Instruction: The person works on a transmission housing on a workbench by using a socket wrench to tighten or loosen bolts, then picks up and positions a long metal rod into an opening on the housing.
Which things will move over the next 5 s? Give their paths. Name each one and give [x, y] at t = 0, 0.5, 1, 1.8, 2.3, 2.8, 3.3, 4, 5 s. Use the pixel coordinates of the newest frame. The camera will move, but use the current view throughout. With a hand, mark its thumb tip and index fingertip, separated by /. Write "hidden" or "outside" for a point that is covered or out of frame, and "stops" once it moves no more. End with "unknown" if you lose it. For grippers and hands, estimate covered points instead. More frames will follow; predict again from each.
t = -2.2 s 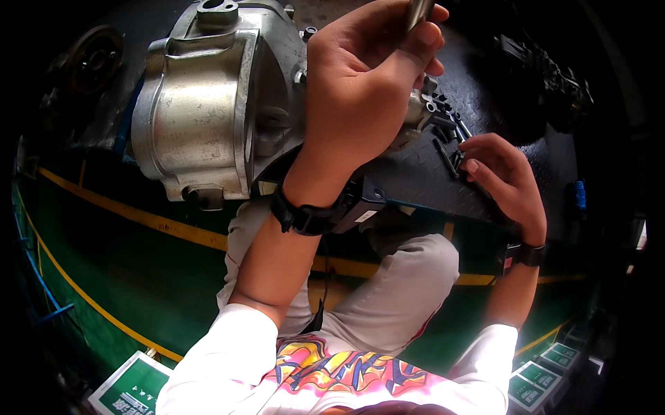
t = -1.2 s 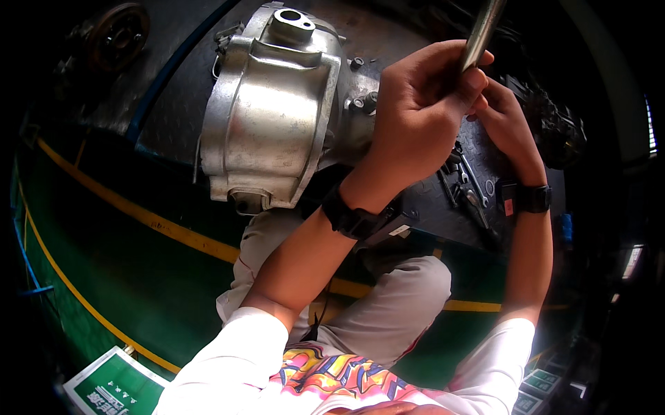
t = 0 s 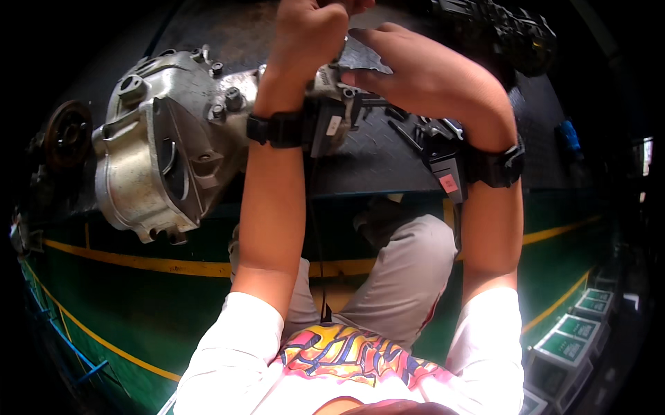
long metal socket wrench: outside outside outside outside outside outside [381, 1] hidden hidden
left hand: outside [363, 19]/outside [345, 3]/outside [361, 2]/outside [363, 3]/outside [373, 4]/outside [387, 7]/outside outside outside

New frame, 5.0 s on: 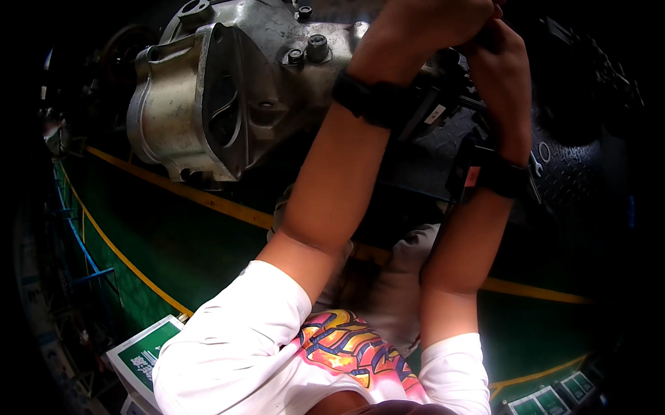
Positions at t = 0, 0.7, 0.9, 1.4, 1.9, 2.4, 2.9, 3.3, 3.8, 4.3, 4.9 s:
right hand: [460, 30]/[455, 23] [464, 25]/[467, 21] [467, 29]/[466, 25] [468, 22]/[466, 9] [459, 16]/[459, 3] [463, 17]/[464, 3] [462, 14]/outside [460, 6]/outside [457, 9]/outside [456, 10]/outside [456, 25]/[458, 15]

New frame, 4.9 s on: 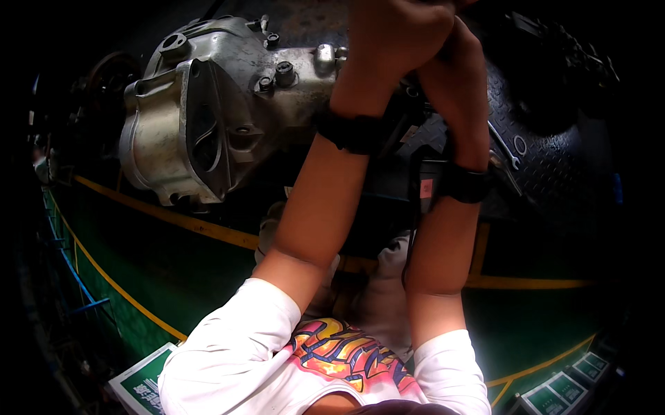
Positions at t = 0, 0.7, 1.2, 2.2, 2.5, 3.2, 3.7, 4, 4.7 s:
right hand: [413, 35]/[415, 24] [397, 34]/[397, 12] [409, 34]/[404, 10] [411, 41]/[403, 14] [414, 41]/[411, 31] [402, 36]/[416, 17] [407, 27]/[403, 15] [398, 39]/[406, 33] [396, 40]/[405, 25]

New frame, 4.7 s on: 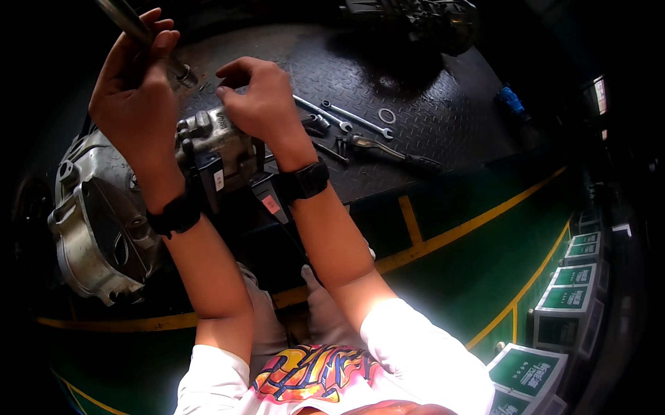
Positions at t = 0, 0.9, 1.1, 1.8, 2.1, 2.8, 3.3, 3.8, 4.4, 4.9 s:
long metal socket wrench: [137, 29] hidden hidden hidden hidden [84, 110] [68, 126] [72, 105] [76, 106] [75, 114]
long dark bolt: hidden [211, 87] [252, 62] [317, 151] [322, 142] [321, 144] stops
left hand: [153, 50]/[153, 16] [169, 32]/[163, 12] [157, 37]/[151, 17] [161, 62]/[153, 37] [104, 101]/[97, 61] [98, 124]/[95, 100] [76, 128]/[70, 100] [87, 123]/[81, 98] [92, 106]/[85, 89] [97, 104]/[69, 103]
right hand: [218, 91]/[224, 73] [233, 41]/[236, 32] [305, 15]/outside [337, 172]/[335, 158] [338, 154]/[342, 141] [140, 168]/[117, 149] [141, 163]/[124, 154] [126, 168]/[108, 151] stops

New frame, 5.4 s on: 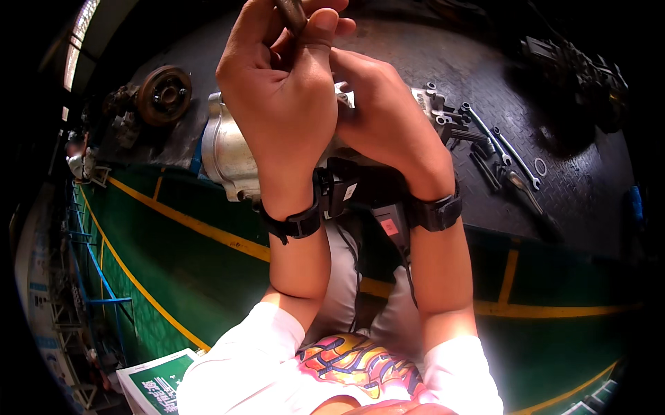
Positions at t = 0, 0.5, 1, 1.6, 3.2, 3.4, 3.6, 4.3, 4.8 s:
long metal socket wrench: [294, 17] [321, 15] [309, 12] [319, 8] [325, 23] [309, 12] [325, 13] [309, 18] [292, 14]
left hand: [326, 12]/outside [335, 10]/outside [342, 7]/outside [331, 13]/[342, 5] [345, 5]/[354, 3] outside/[346, 1] outside/[354, 5] [331, 12]/[331, 6] unknown
right hand: [327, 99]/[310, 65] [329, 103]/[316, 67] [332, 99]/[316, 73] [339, 108]/[318, 73] [324, 90]/[323, 64] [330, 86]/[318, 62] [327, 81]/[321, 62] [331, 84]/[319, 61] [323, 87]/[313, 63]

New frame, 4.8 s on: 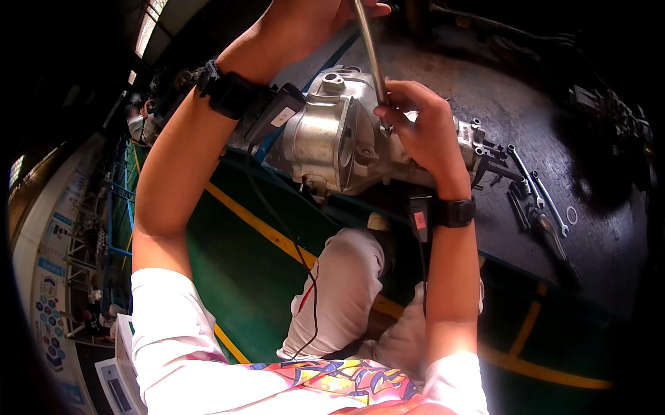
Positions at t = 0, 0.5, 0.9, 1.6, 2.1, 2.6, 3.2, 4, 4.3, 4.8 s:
long metal socket wrench: [370, 47] [375, 56] [385, 56] [380, 56] [340, 26] [313, 47] [358, 38] [379, 41] [372, 54] [382, 38]
left hand: outside outside outside outside/[400, 2] outside outside outside outside outside outside
right hand: [387, 107]/[381, 87] [381, 108]/[380, 85] [388, 113]/[384, 85] [387, 125]/[383, 94] [388, 125]/[383, 94] [389, 125]/[387, 95] [389, 126]/[386, 92] [386, 105]/[381, 74] [387, 100]/[379, 75] [387, 97]/[383, 71]

